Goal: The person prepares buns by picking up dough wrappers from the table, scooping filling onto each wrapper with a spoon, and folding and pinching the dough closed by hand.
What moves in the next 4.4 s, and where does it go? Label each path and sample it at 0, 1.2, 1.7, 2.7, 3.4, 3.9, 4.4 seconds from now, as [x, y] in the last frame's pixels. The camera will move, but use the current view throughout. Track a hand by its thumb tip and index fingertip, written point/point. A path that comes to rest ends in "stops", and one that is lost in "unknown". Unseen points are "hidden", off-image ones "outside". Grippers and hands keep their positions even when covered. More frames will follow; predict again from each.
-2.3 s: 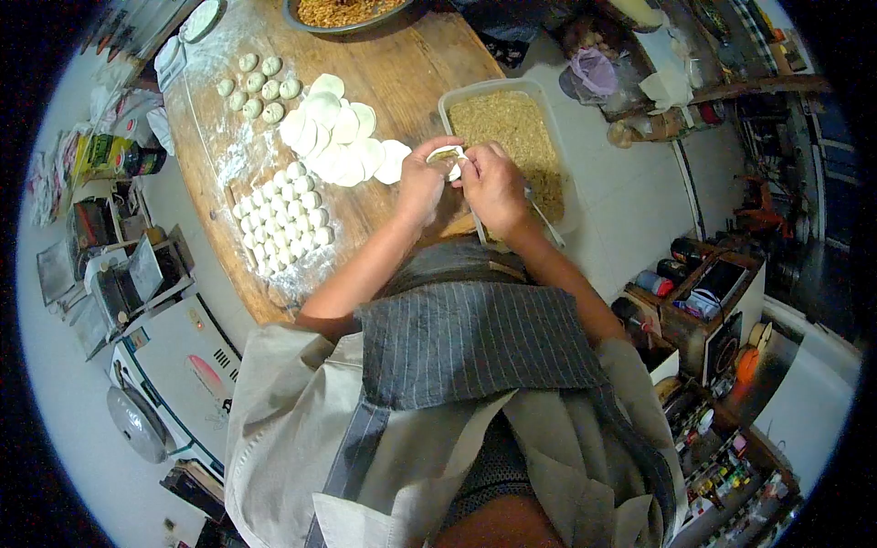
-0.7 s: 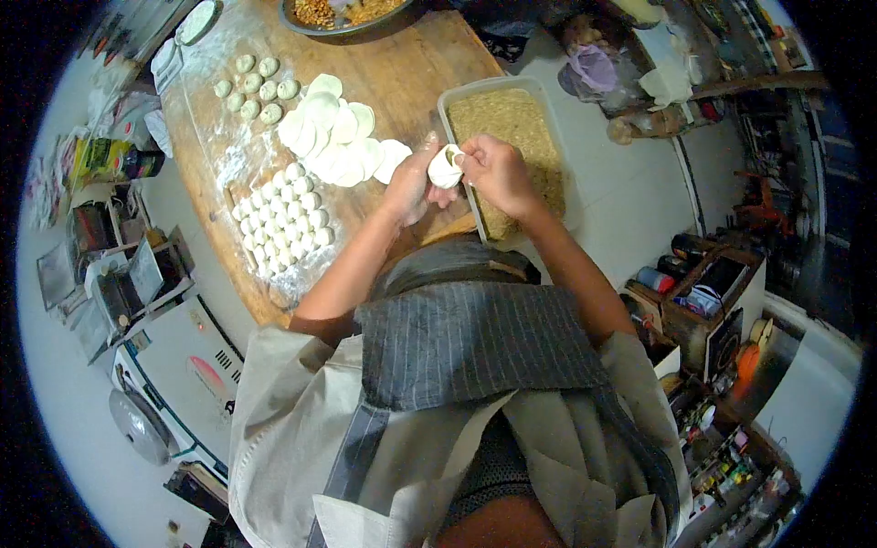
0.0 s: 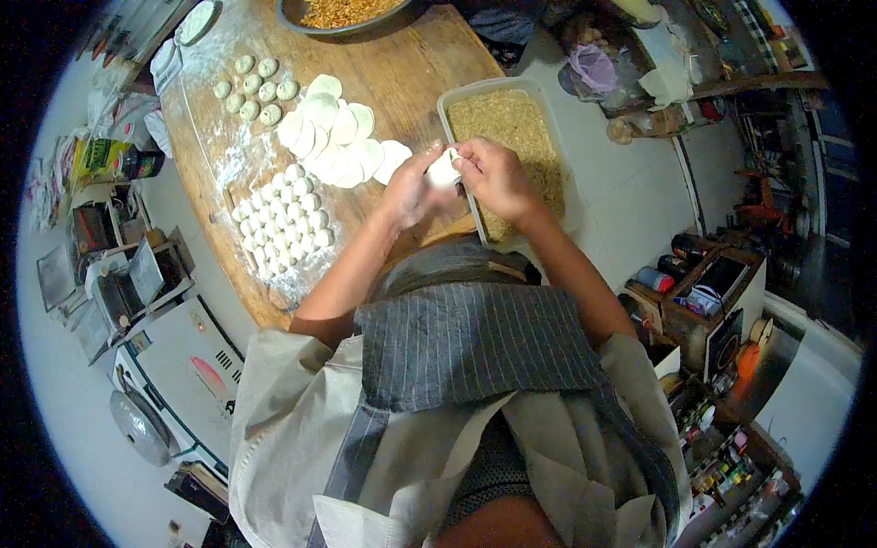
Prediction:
white dough bun with filling: [444, 169] [450, 210] [455, 237] [285, 142] [255, 52] stops
metal spoon: [540, 212] [540, 212] [540, 212] [540, 212] [540, 212] [540, 212] [530, 198]
left hand: [436, 142]/[460, 155] [447, 179]/[460, 194] [451, 209]/[467, 213] [263, 165]/[297, 154] [252, 189]/[276, 179] [288, 144]/[292, 137] [362, 142]/[371, 129]
right hand: [460, 163]/[462, 156] [462, 214]/[459, 195] [473, 234]/[460, 220] [278, 153]/[269, 129] [249, 63]/[248, 46] [328, 76]/[323, 74] [502, 169]/[501, 148]

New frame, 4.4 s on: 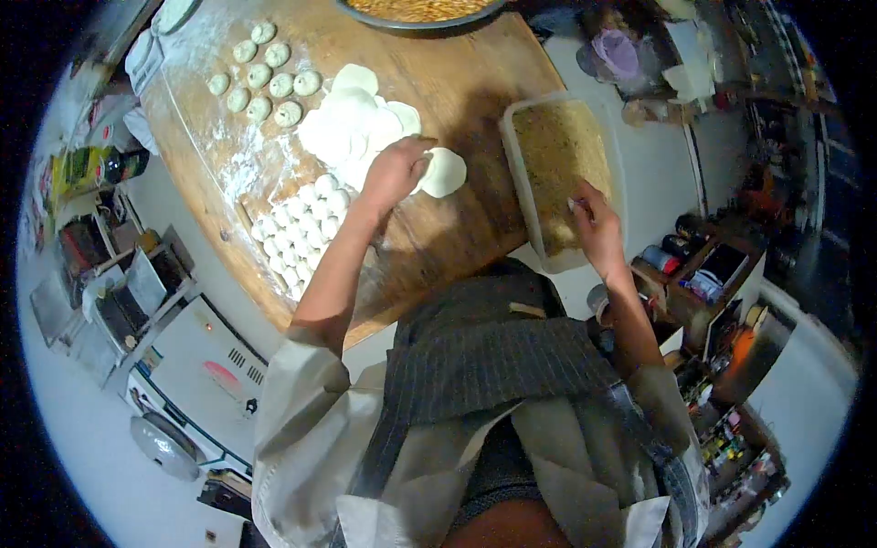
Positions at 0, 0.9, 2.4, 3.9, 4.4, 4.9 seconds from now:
round white dough wrapper: [443, 173] [450, 187] [518, 192] [517, 217] [523, 231] [569, 235]
metal spoon: [581, 214] [570, 215] [579, 208] [575, 183] [562, 208] [571, 222]
left hand: [423, 161]/[432, 146] [478, 177]/[482, 163] [528, 195]/[532, 183] [532, 226]/[529, 209] [540, 238]/[538, 224] [567, 234]/[584, 225]
right hand: [581, 207]/[580, 183] [599, 250]/[605, 242] [614, 249]/[608, 240] [615, 229]/[610, 212] [611, 239]/[604, 229] [631, 266]/[623, 254]

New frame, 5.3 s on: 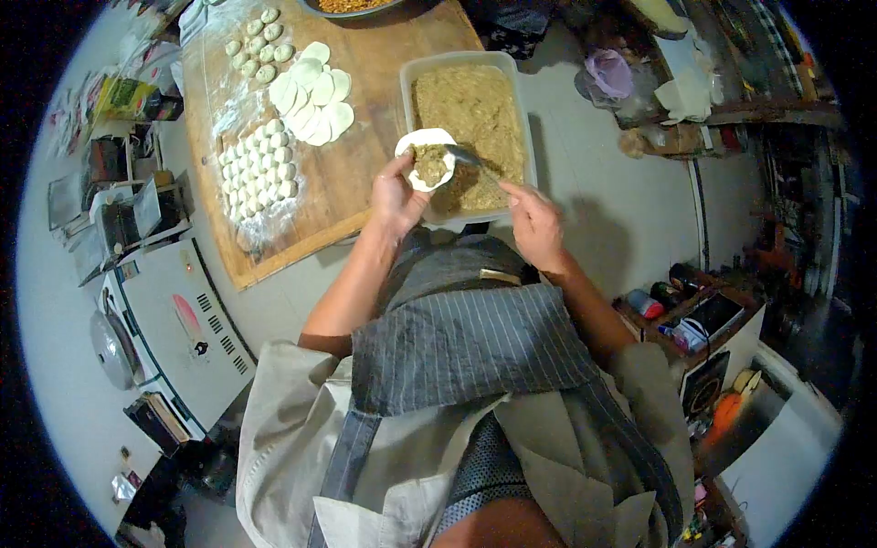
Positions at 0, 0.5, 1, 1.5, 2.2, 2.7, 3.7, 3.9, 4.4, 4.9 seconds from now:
round white dough wrapper: [426, 159] [417, 160] [397, 167] [387, 155] [398, 159] [395, 149] [383, 172] [383, 169] [374, 171] [367, 115]
metal spoon: [478, 164] [489, 175] [473, 172] [499, 138] [476, 162] [441, 163] [460, 185] stops
left hand: [409, 150]/[424, 142] [419, 158]/[420, 143] [399, 174]/[405, 157] [386, 153]/[393, 143] [397, 146]/[407, 148] [383, 128]/[404, 133] [390, 174]/[408, 158] [384, 175]/[402, 162] [386, 163]/[393, 166] [373, 126]/[375, 106]
right hand: [511, 201]/[500, 185] [510, 201]/[507, 190] [481, 180]/[492, 179] [509, 168]/[509, 173] [492, 189]/[488, 192] [463, 194]/[459, 184] [402, 165]/[405, 171] [404, 165]/[411, 164] [389, 157]/[395, 154] [390, 124]/[399, 123]

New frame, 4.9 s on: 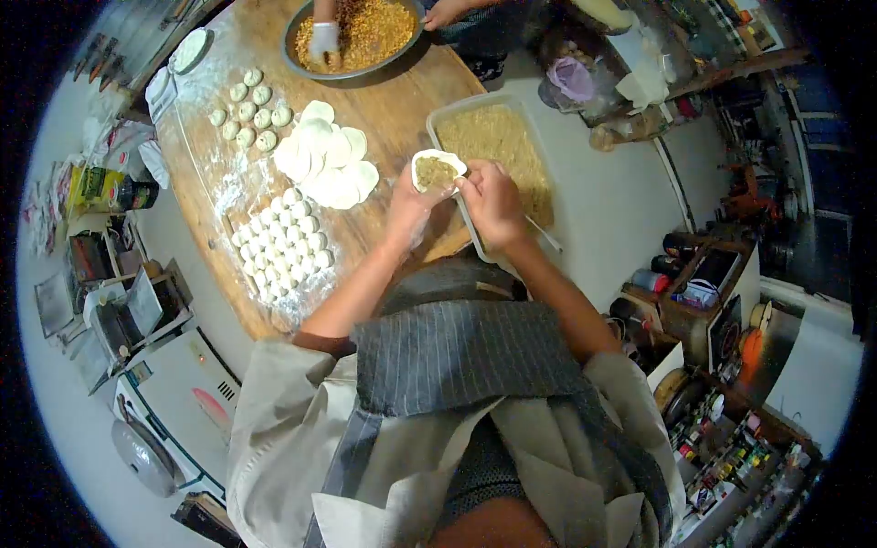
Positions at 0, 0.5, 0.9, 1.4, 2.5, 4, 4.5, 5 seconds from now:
round white dough wrapper: [437, 171] [439, 182] [442, 191] [444, 198] [443, 186] [442, 195] [437, 188] [439, 199]
left hand: [448, 182]/[442, 162] [448, 187]/[448, 169] [446, 188]/[454, 174] [444, 189]/[455, 177] [448, 184]/[454, 170] [444, 191]/[452, 178] [419, 164]/[448, 171] [432, 175]/[447, 189]
right hand: [464, 178]/[468, 176] [458, 182]/[461, 178] [456, 188]/[460, 182] [456, 192]/[458, 188] [461, 188]/[464, 182] [453, 196]/[456, 189] [453, 187]/[456, 179] [450, 189]/[453, 184]

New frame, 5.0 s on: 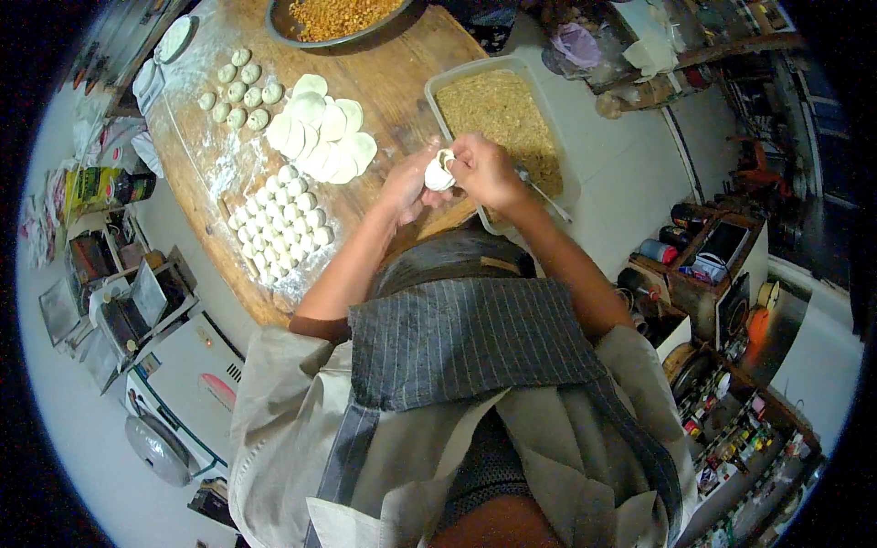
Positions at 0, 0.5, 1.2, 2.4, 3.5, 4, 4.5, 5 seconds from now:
round white dough wrapper: [440, 171] [443, 166] [433, 172] [379, 191] [258, 128] [194, 80] [200, 79] [205, 78]
left hand: [431, 146]/[449, 160] [428, 143]/[452, 148] [423, 142]/[439, 156] [366, 168]/[384, 165] [240, 176]/[263, 167] [252, 198]/[261, 187] [272, 169]/[273, 163] [266, 135]/[268, 141]
right hand: [452, 160]/[455, 154] [455, 156]/[458, 152] [449, 166]/[446, 156] [379, 187]/[370, 171] [253, 137]/[245, 119] [194, 84]/[185, 76] [212, 68]/[208, 61] [417, 86]/[420, 90]

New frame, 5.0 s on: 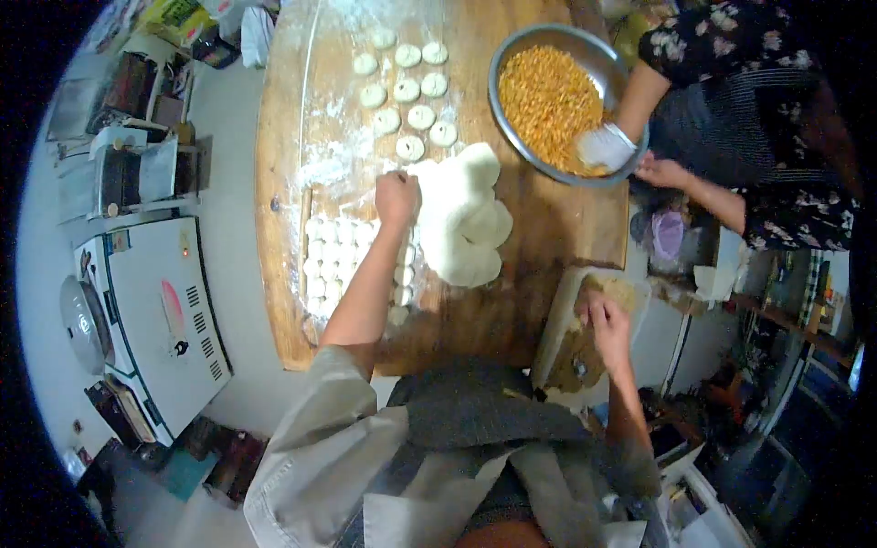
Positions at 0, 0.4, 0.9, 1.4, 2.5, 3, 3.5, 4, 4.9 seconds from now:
round white dough wrapper: [433, 181] [430, 181] [437, 190] [484, 333] [535, 381] [535, 379] [536, 375] [565, 377] [540, 361]
metal spoon: [581, 377] [582, 381] [581, 377] [582, 386] [629, 334] [621, 349] [602, 367] [593, 402] [625, 336]
left hand: [411, 177]/[407, 182] [415, 182]/[403, 181] [426, 196]/[425, 188] [481, 339]/[490, 320] [538, 384]/[544, 371] [539, 382]/[546, 369] [540, 375]/[546, 366] [569, 369]/[581, 371] [544, 373]/[548, 355]
right hand: [594, 303]/[589, 300] [596, 398]/[602, 391] [590, 403]/[601, 391] [597, 402]/[602, 397] [625, 356]/[627, 343] [623, 364]/[620, 355] [608, 379]/[603, 371] [603, 420]/[600, 409] [623, 355]/[622, 352]

